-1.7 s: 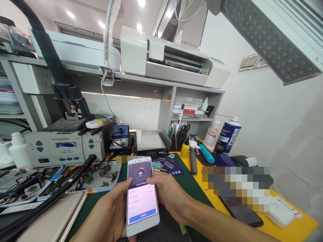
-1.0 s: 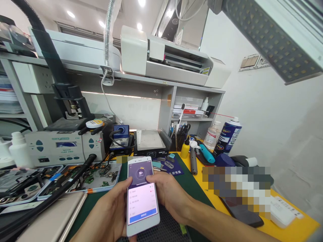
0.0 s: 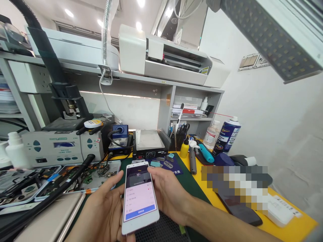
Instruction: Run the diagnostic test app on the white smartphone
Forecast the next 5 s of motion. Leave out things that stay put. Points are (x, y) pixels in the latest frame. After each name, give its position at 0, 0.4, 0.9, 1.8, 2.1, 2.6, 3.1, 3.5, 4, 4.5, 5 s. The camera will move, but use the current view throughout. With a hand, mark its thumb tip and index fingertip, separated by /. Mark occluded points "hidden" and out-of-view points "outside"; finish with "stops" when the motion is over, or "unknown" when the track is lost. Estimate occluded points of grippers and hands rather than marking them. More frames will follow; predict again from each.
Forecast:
left hand: (129, 172)/(144, 181) (130, 174)/(144, 180) (132, 174)/(143, 178) (131, 170)/(143, 174) (132, 172)/(145, 173) (134, 183)/(147, 180) (132, 184)/(147, 180) (131, 183)/(145, 182) unknown
right hand: (148, 167)/(134, 184) (146, 169)/(135, 184) (148, 189)/(140, 184) (145, 213)/(131, 184) (150, 190)/(136, 182) (145, 213)/(133, 176) (142, 216)/(131, 177) (144, 214)/(132, 177) (140, 212)/(137, 183) (144, 218)/(136, 182) (141, 222)/(132, 181)

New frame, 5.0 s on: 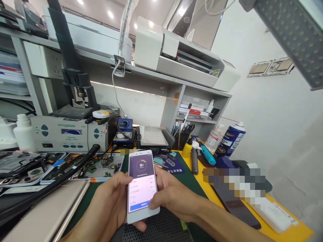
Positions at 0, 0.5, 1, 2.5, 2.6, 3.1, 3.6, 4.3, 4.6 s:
right hand: (148, 213)/(139, 174) (151, 211)/(138, 172) (153, 209)/(137, 170) (153, 199)/(137, 172) (151, 195)/(137, 172) (144, 217)/(138, 175) (154, 209)/(137, 174) (149, 193)/(137, 174) (150, 192)/(137, 173)

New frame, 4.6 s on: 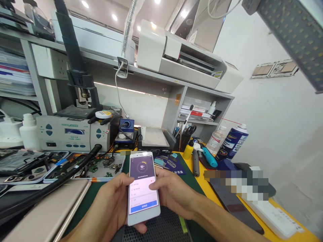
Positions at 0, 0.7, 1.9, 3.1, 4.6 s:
left hand: (139, 174)/(150, 173) (139, 175)/(151, 176) (138, 173)/(149, 174) (145, 182)/(151, 173) (140, 180)/(147, 178)
right hand: (150, 193)/(138, 174) (149, 184)/(137, 173) (152, 189)/(138, 172) (153, 192)/(140, 176) (152, 178)/(144, 178)

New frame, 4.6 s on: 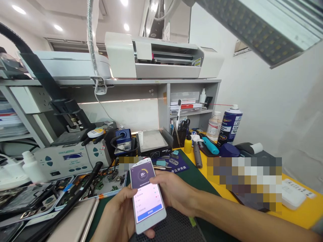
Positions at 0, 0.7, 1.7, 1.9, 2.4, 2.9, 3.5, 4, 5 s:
left hand: (141, 187)/(149, 183) (141, 185)/(152, 180) (144, 199)/(144, 176) (144, 199)/(144, 177) (144, 197)/(146, 177) (146, 196)/(148, 177) (146, 196)/(145, 175) (146, 190)/(145, 177) (147, 188)/(146, 176)
right hand: (150, 183)/(144, 184) (149, 183)/(137, 181) (152, 206)/(140, 184) (151, 206)/(139, 184) (150, 190)/(140, 181) (149, 183)/(139, 181) (149, 181)/(140, 181) (150, 181)/(141, 183) (149, 180)/(139, 184)

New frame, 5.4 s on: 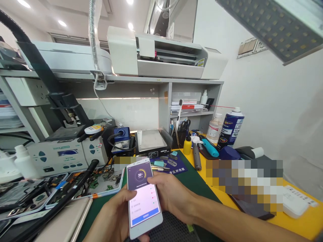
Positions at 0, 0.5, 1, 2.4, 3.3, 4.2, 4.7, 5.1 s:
white smartphone: (143, 197) (143, 195) (143, 188) (144, 192) stops
left hand: (141, 188)/(144, 178) (141, 193)/(143, 175) (141, 218)/(142, 170) (143, 211)/(143, 174) (141, 190)/(144, 175) (142, 195)/(142, 173) (142, 193)/(142, 173) (147, 202)/(145, 176)
right hand: (148, 179)/(138, 182) (147, 182)/(139, 185) (153, 189)/(138, 176) (145, 183)/(139, 179) (145, 179)/(137, 179) (146, 180)/(137, 178) (145, 183)/(136, 177) (145, 187)/(136, 177)

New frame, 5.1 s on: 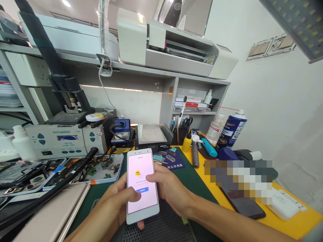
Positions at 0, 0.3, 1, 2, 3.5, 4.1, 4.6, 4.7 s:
left hand: (145, 193)/(144, 168) (138, 189)/(139, 164) (145, 174)/(144, 168) (140, 172)/(148, 169) (153, 185)/(147, 173) (151, 204)/(146, 166) (146, 205)/(146, 166) (144, 204)/(148, 166)
right hand: (145, 178)/(135, 168) (147, 182)/(136, 169) (145, 170)/(134, 169) (147, 164)/(134, 165) (145, 170)/(132, 170) (147, 166)/(135, 169) (150, 160)/(138, 166) (151, 159)/(138, 166)

